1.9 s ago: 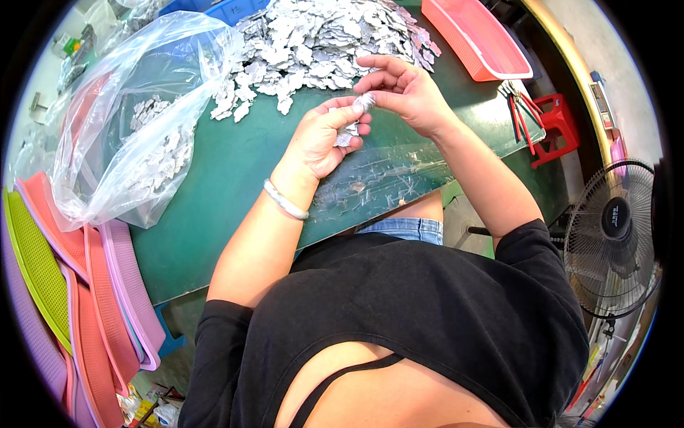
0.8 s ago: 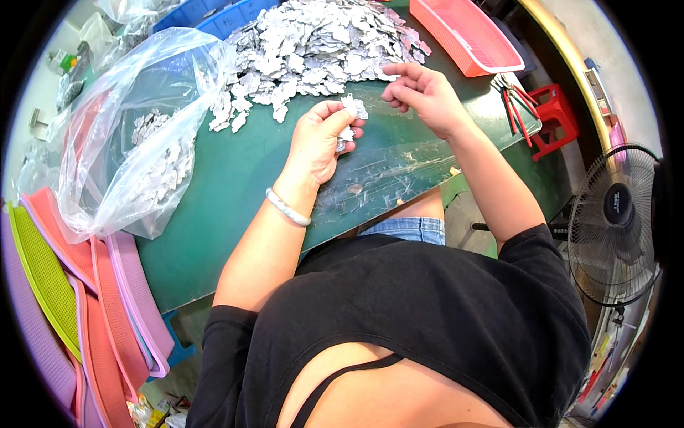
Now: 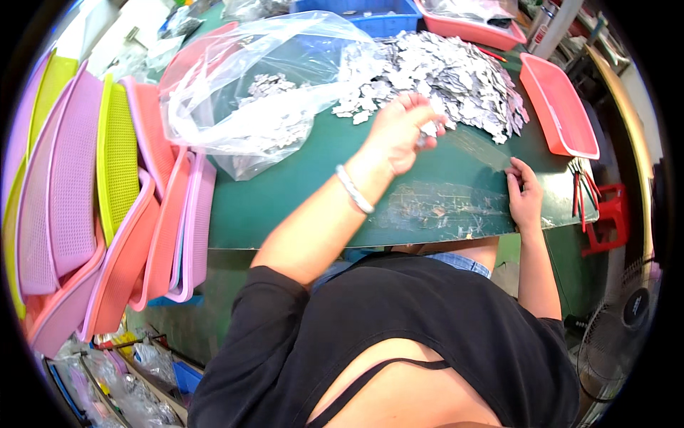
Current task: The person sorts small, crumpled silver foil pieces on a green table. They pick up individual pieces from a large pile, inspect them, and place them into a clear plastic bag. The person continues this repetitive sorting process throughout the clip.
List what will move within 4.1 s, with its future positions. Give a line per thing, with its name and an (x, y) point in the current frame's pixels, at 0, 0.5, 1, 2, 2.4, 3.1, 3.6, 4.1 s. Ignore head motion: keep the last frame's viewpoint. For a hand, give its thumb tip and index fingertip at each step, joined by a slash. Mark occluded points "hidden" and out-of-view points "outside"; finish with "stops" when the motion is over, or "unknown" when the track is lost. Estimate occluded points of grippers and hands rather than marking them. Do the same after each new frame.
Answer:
clear plastic bag: (262, 94) (265, 87) (283, 111) (251, 99) stops
large pile of silver foil pieces: (444, 81) (444, 81) (444, 81) (444, 81) (439, 87) (442, 90) (438, 107) (435, 121)
left hand: (434, 106)/(429, 101) (306, 120)/(278, 103) (317, 180)/(318, 173) (351, 132)/(365, 111) (405, 39)/(392, 28) (401, 54)/(389, 56) (401, 77)/(387, 80) (399, 104)/(382, 103)
right hand: (511, 175)/(513, 160) (510, 175)/(511, 160) (512, 175)/(512, 161) (497, 118)/(494, 103) (440, 37)/(440, 31) (422, 58)/(421, 46) (424, 81)/(422, 64) (424, 111)/(419, 86)

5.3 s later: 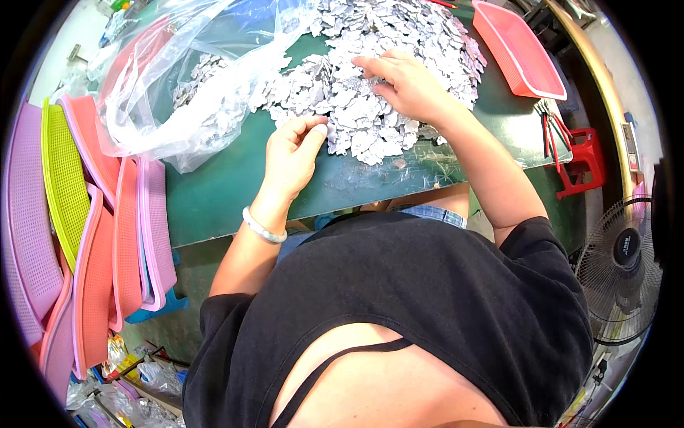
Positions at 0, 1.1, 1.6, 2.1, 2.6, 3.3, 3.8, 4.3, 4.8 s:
handful of silver foil pieces: hidden (332, 121) (329, 127) (331, 129) (327, 131) (341, 135) (333, 140) (333, 147) (352, 145)
left hand: (321, 129)/(325, 123) (323, 120)/(336, 114) (302, 102)/(347, 108) (298, 105)/(349, 106) (310, 114)/(337, 114) (336, 118)/(346, 116) (330, 122)/(338, 121) (335, 125)/(346, 124) (348, 129)/(355, 126)
right hand: (380, 84)/(357, 61) (378, 109)/(368, 87) (378, 101)/(371, 79) (374, 105)/(365, 83) (390, 106)/(372, 81) (377, 108)/(369, 85) (399, 119)/(379, 88) (396, 121)/(379, 76) (375, 114)/(361, 74)

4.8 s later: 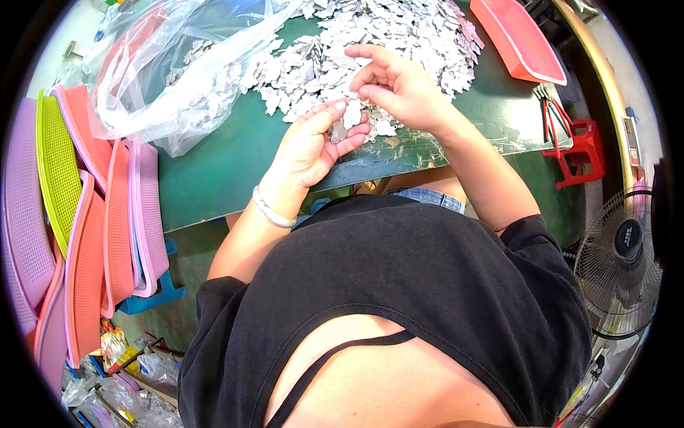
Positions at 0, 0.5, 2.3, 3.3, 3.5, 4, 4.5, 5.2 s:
handful of silver foil pieces: (343, 123) (325, 123) (314, 132) (319, 131) (314, 131) (304, 126) (297, 135) (289, 138)
left hand: (339, 107)/(347, 104) (326, 115)/(326, 108) (312, 106)/(317, 106) (308, 104)/(329, 106) (311, 110)/(319, 105) (301, 106)/(299, 100) (296, 112)/(296, 105) (286, 121)/(288, 109)
right hand: (366, 92)/(351, 52) (348, 94)/(352, 51) (360, 81)/(331, 59) (346, 96)/(319, 78) (337, 92)/(321, 63) (328, 91)/(315, 67) (349, 98)/(328, 75) (347, 107)/(313, 92)

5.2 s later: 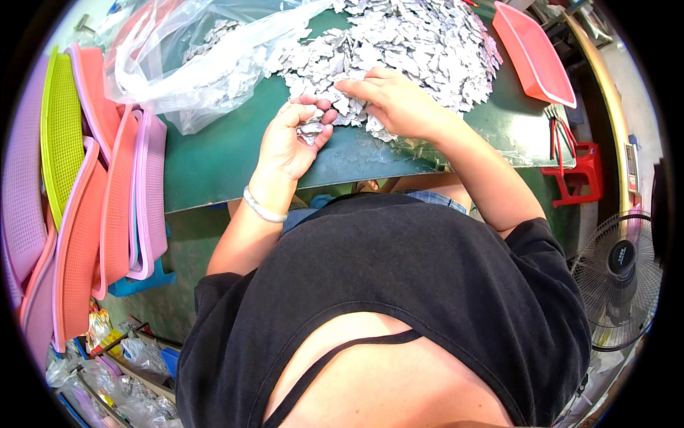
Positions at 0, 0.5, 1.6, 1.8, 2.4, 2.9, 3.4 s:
handful of silver foil pieces: (311, 126) (324, 126) (294, 130) (303, 128) (299, 123) (306, 125) (325, 131)
left hand: (311, 108)/(313, 98) (330, 105)/(326, 102) (289, 108)/(298, 99) (299, 105)/(310, 99) (284, 101)/(304, 100) (293, 108)/(309, 96) (319, 107)/(333, 105)
right hand: (371, 103)/(341, 83) (349, 104)/(335, 74) (340, 86)/(323, 55) (341, 92)/(321, 58) (350, 110)/(331, 73) (359, 94)/(354, 64) (350, 99)/(341, 69)

